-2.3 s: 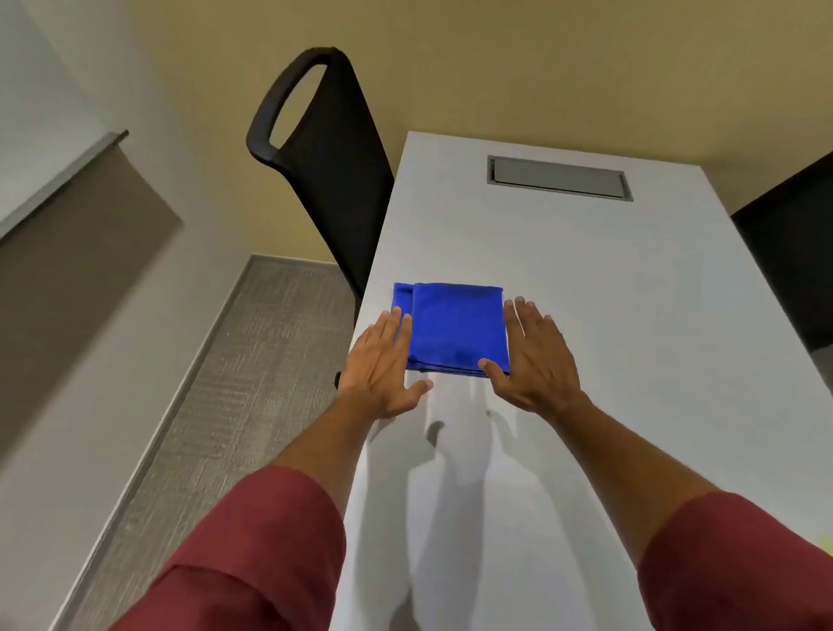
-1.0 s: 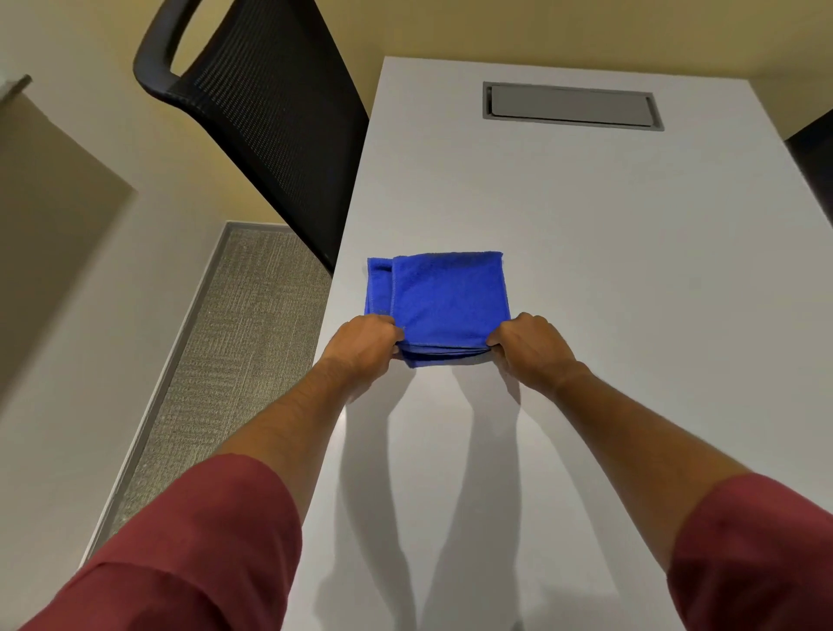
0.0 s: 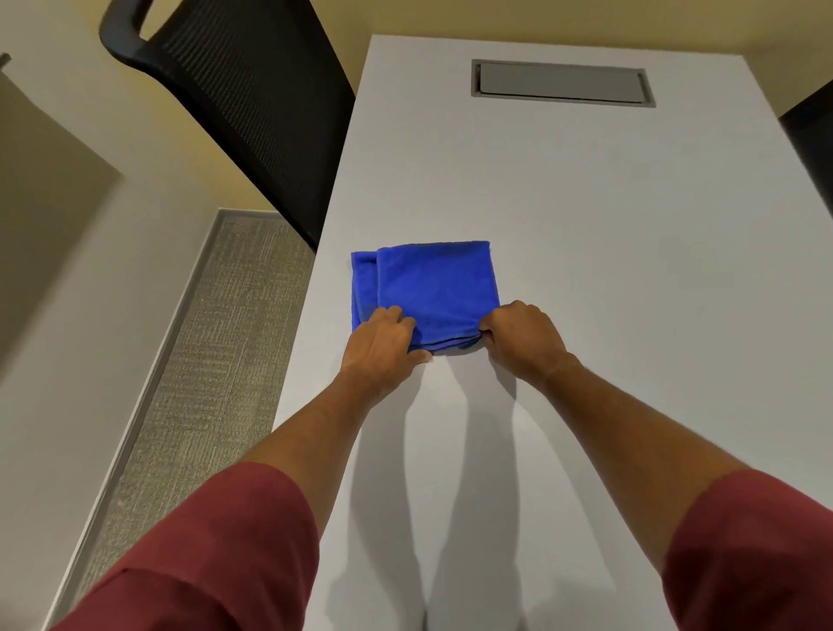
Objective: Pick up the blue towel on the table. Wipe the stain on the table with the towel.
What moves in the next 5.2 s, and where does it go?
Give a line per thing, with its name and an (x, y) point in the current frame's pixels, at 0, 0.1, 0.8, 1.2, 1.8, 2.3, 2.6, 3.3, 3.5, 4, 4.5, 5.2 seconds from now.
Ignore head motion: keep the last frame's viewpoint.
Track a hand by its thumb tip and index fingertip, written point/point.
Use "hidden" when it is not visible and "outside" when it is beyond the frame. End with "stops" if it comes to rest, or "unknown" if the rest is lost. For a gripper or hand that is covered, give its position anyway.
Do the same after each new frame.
blue towel: (427, 294) (427, 294) (427, 289) (428, 296) (426, 327) (422, 329) (423, 330) (423, 305) (427, 281) (493, 225) (681, 253) hidden
left hand: (432, 351)/(408, 333) (442, 355)/(408, 333) (408, 337)/(410, 327) (394, 336)/(396, 332) (401, 330)/(386, 324) (355, 278)/(353, 267) (365, 278)/(361, 262) (362, 250)/(367, 249) (356, 237)/(361, 235) (359, 122)/(377, 124) (464, 22)/(462, 38) unknown
right hand: (497, 323)/(495, 334) (496, 318)/(497, 331) (498, 307)/(501, 321) (498, 328)/(494, 337) (482, 319)/(482, 318) (479, 267)/(482, 252) (479, 268)/(477, 256) (498, 238)/(494, 232) (519, 223)/(510, 217) (691, 92)/(683, 86) outside unknown

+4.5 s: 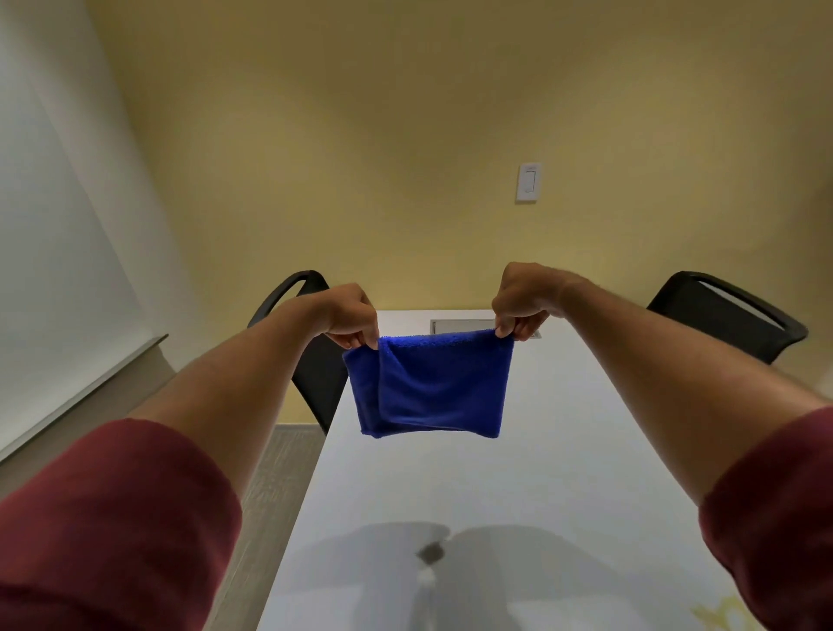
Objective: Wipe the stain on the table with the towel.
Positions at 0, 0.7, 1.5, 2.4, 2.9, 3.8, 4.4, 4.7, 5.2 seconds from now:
blue towel: (431, 384) (516, 580) outside outside outside outside (764, 616) (780, 602) outside
left hand: (368, 341)/(370, 342) (429, 478)/(433, 476) outside outside (718, 586)/(718, 592) (639, 614)/(608, 570) (654, 601)/(621, 556) stops
right hand: (506, 329)/(507, 325) (664, 495)/(664, 488) outside outside outside outside/(670, 597) (688, 579)/(678, 539) (710, 557)/(705, 523) (763, 580)/(776, 551)

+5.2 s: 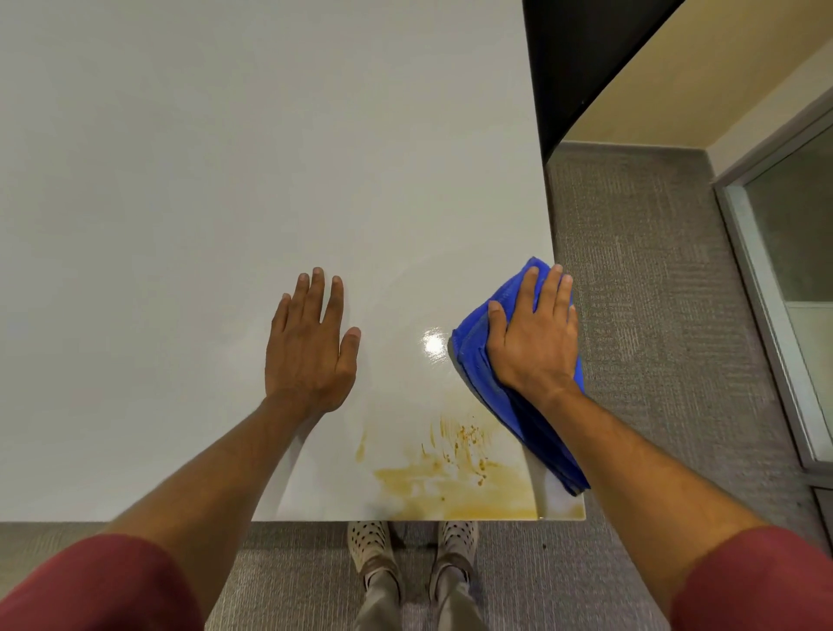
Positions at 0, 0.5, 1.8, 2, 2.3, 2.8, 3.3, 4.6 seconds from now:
blue towel: (523, 367) (497, 350) (434, 406) (439, 429) (454, 460) (536, 477) (535, 451) (505, 401)
left hand: (348, 329)/(331, 281) (349, 327)/(330, 280) (321, 388)/(307, 336) (321, 399)/(306, 348) (323, 420)/(305, 367) (323, 423)/(307, 370) (332, 411)/(317, 359) (354, 350)/(335, 299)
right hand: (498, 304)/(538, 272) (420, 334)/(434, 282) (355, 427)/(368, 364) (357, 455)/(369, 388) (378, 494)/(386, 424) (480, 500)/(487, 435) (502, 463)/(524, 399) (427, 430)/(437, 362)

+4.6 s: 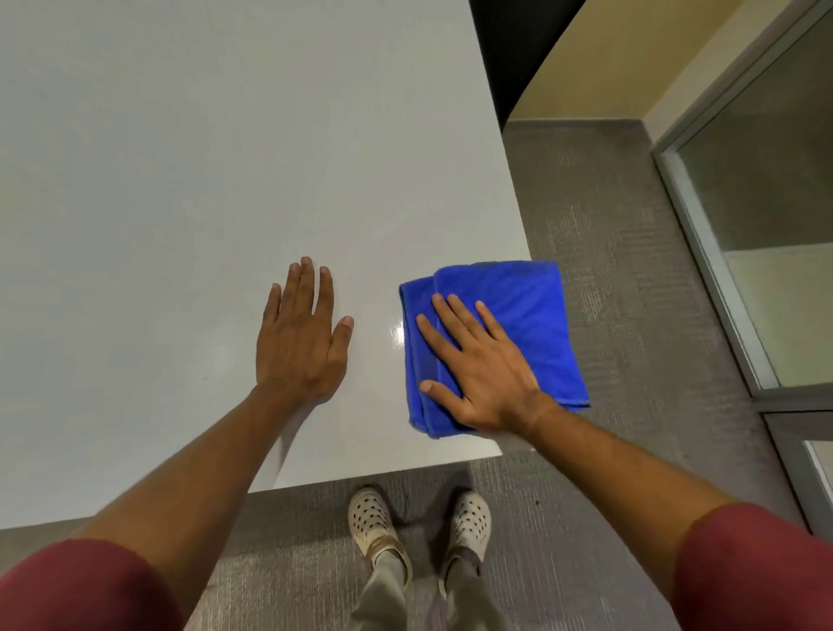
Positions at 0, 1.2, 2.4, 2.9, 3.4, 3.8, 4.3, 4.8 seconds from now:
blue towel: (492, 345) (493, 265) (496, 274) (491, 239) (517, 359) (505, 294) (524, 357) (535, 416)
left hand: (343, 316)/(318, 269) (382, 238)/(359, 199) (381, 238)/(362, 197) (383, 238)/(363, 197) (384, 239)/(365, 199) (384, 238)/(364, 199) (381, 237)/(361, 200) (369, 283)/(351, 246)
right hand: (423, 382)/(424, 319) (474, 251)/(508, 203) (503, 246)/(526, 212) (503, 226)/(522, 188) (530, 334)/(546, 292) (521, 271)/(534, 230) (537, 319)/(550, 284) (552, 386)/(568, 350)

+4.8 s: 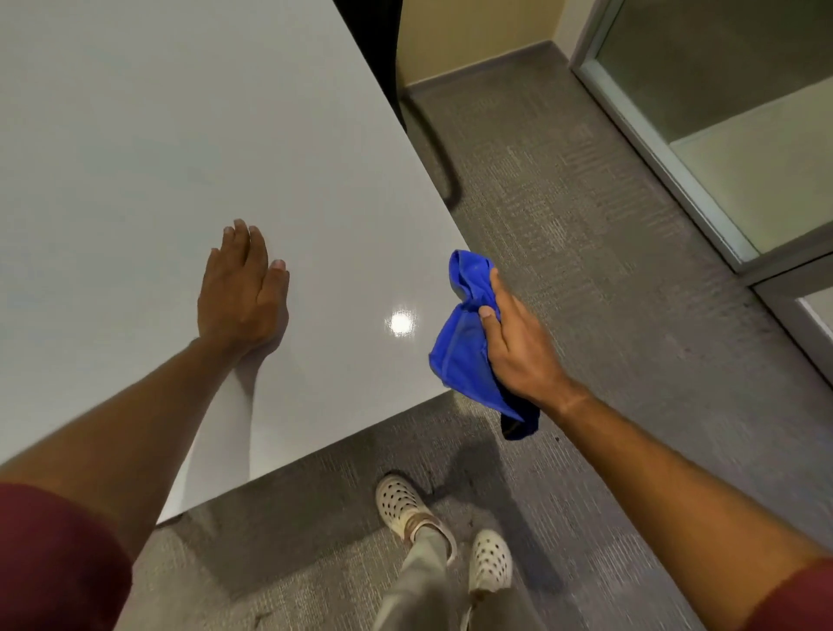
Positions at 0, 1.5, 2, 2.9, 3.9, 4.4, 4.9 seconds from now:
blue towel: (480, 342) (442, 373) (479, 362) (423, 390) (474, 368) (469, 343) (396, 317)
left hand: (272, 263)/(250, 234) (274, 377)/(242, 337) stops
right hand: (485, 307)/(494, 267) (428, 396)/(394, 361) (494, 376)/(471, 326) (369, 424)/(364, 365) (422, 394)/(422, 343) (468, 320)/(486, 274) (322, 308)/(329, 253)

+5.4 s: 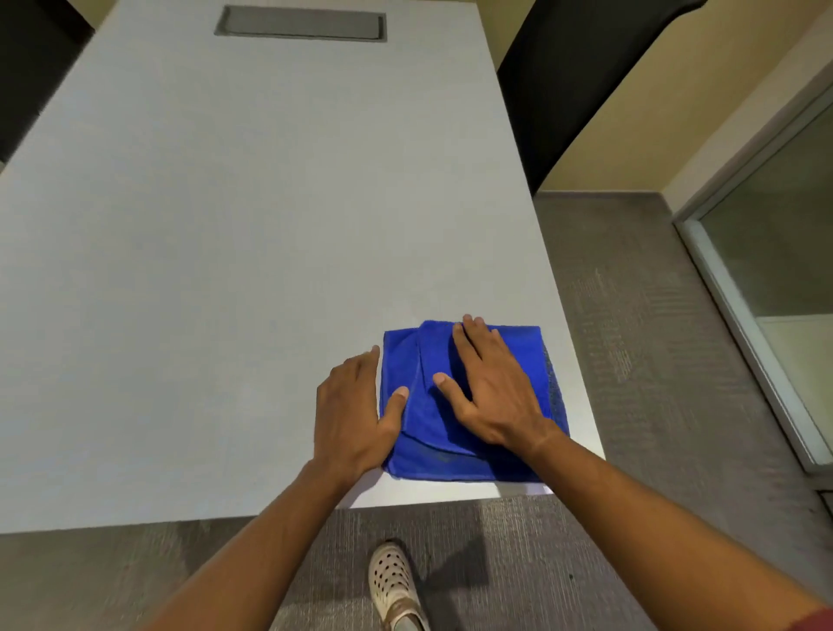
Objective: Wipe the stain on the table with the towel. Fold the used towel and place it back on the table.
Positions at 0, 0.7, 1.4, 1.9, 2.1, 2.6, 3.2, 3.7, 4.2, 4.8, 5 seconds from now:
blue towel: (470, 402) (473, 404) (473, 406) (477, 404) (487, 393) (517, 233) (571, 97) outside outside outside outside
left hand: (401, 388)/(380, 353) (418, 336)/(410, 312) (417, 332)/(418, 328) (415, 331)/(419, 332) (417, 319)/(419, 319) (411, 180)/(415, 187) outside unknown
right hand: (438, 373)/(460, 325) (533, 325)/(529, 306) (528, 331)/(523, 327) (542, 320)/(537, 318) (562, 304)/(557, 304) (626, 170)/(631, 167) outside outside outside outside outside

